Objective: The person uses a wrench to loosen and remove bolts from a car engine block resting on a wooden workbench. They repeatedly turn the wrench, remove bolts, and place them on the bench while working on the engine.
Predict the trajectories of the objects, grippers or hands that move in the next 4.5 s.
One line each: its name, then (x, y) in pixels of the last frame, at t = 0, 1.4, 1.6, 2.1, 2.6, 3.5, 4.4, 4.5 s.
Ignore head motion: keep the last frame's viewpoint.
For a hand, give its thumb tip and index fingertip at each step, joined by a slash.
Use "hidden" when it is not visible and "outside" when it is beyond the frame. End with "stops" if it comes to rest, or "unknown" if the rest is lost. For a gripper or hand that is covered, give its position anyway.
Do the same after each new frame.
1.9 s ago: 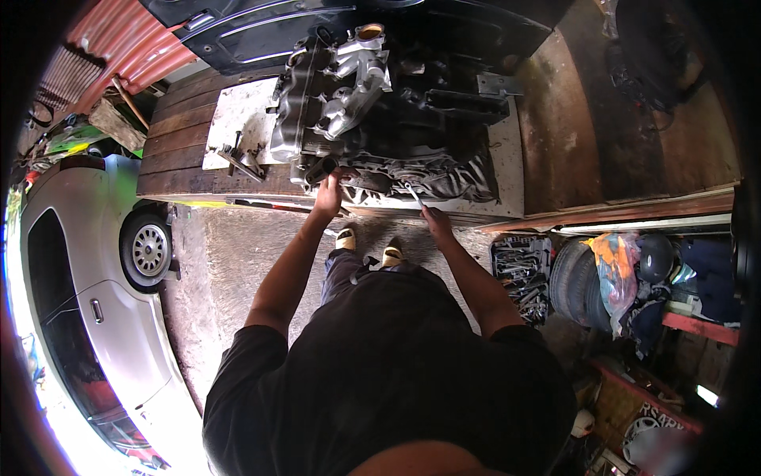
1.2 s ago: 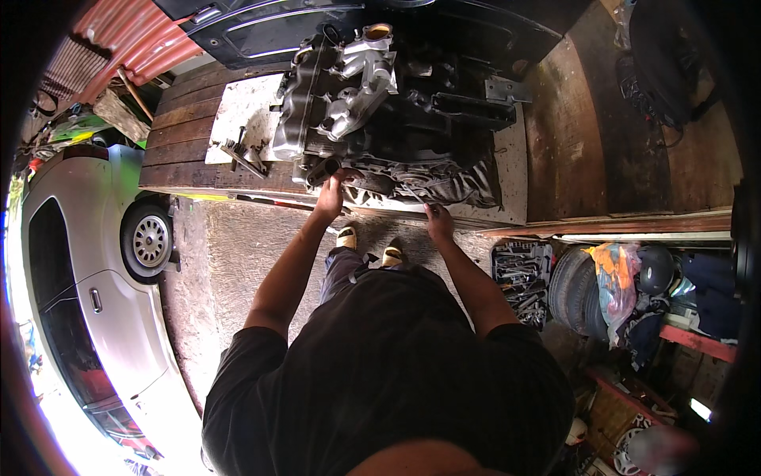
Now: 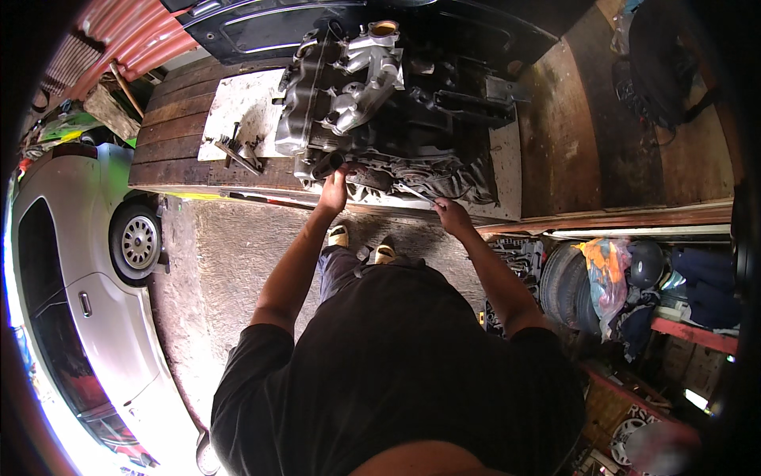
right hand: (434, 206)/(436, 205) (424, 202)/(431, 210) (433, 202)/(441, 207) (439, 200)/(441, 202) (446, 199)/(445, 194) (418, 204)/(420, 219) (443, 194)/(449, 193) (444, 189)/(448, 188)

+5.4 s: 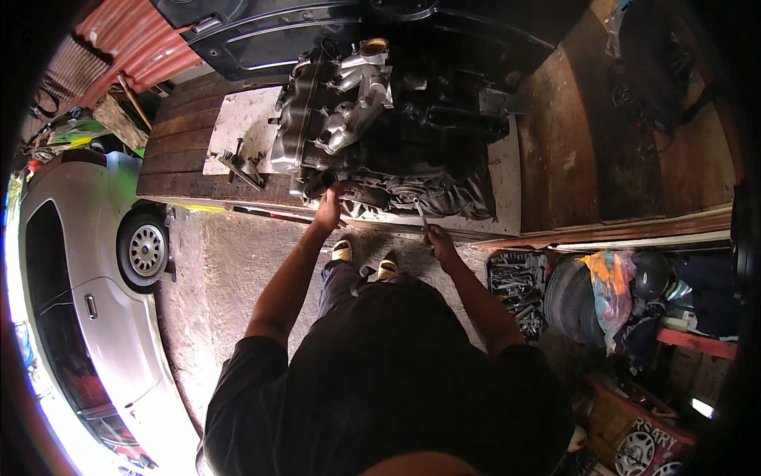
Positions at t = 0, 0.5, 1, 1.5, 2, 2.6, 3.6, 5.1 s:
silver wrench: (422, 217) (409, 217) (413, 213) (424, 205) (423, 202) (420, 213) (415, 210) (409, 186)
left hand: (332, 183)/(356, 187) (329, 182)/(353, 187) (331, 184)/(354, 187) (335, 182)/(357, 183) (337, 181)/(356, 180) (334, 181)/(357, 183) (330, 182)/(354, 184) (348, 177)/(368, 184)
right hand: (428, 230)/(422, 230) (413, 228)/(411, 236) (422, 223)/(425, 228) (445, 217)/(446, 211) (443, 216)/(441, 209) (426, 223)/(426, 231) (421, 217)/(427, 222) (426, 199)/(428, 200)

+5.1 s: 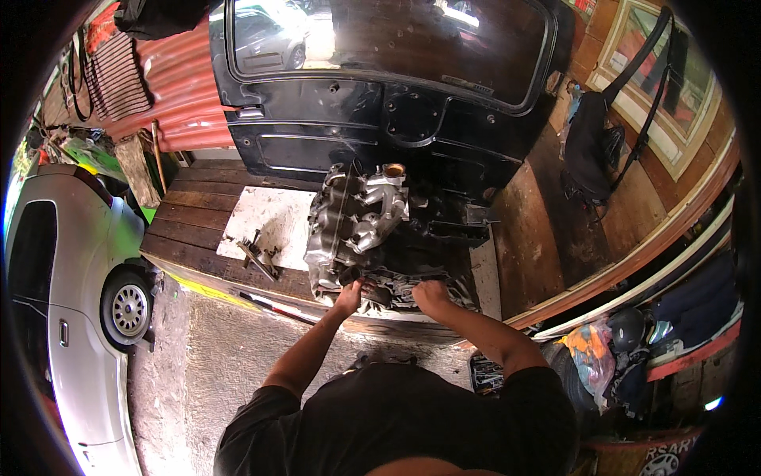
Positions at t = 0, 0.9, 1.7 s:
silver wrench: (408, 286) (420, 302) (424, 298)
right hand: (422, 296)/(423, 297) (427, 318)/(425, 317) (426, 306)/(425, 307)

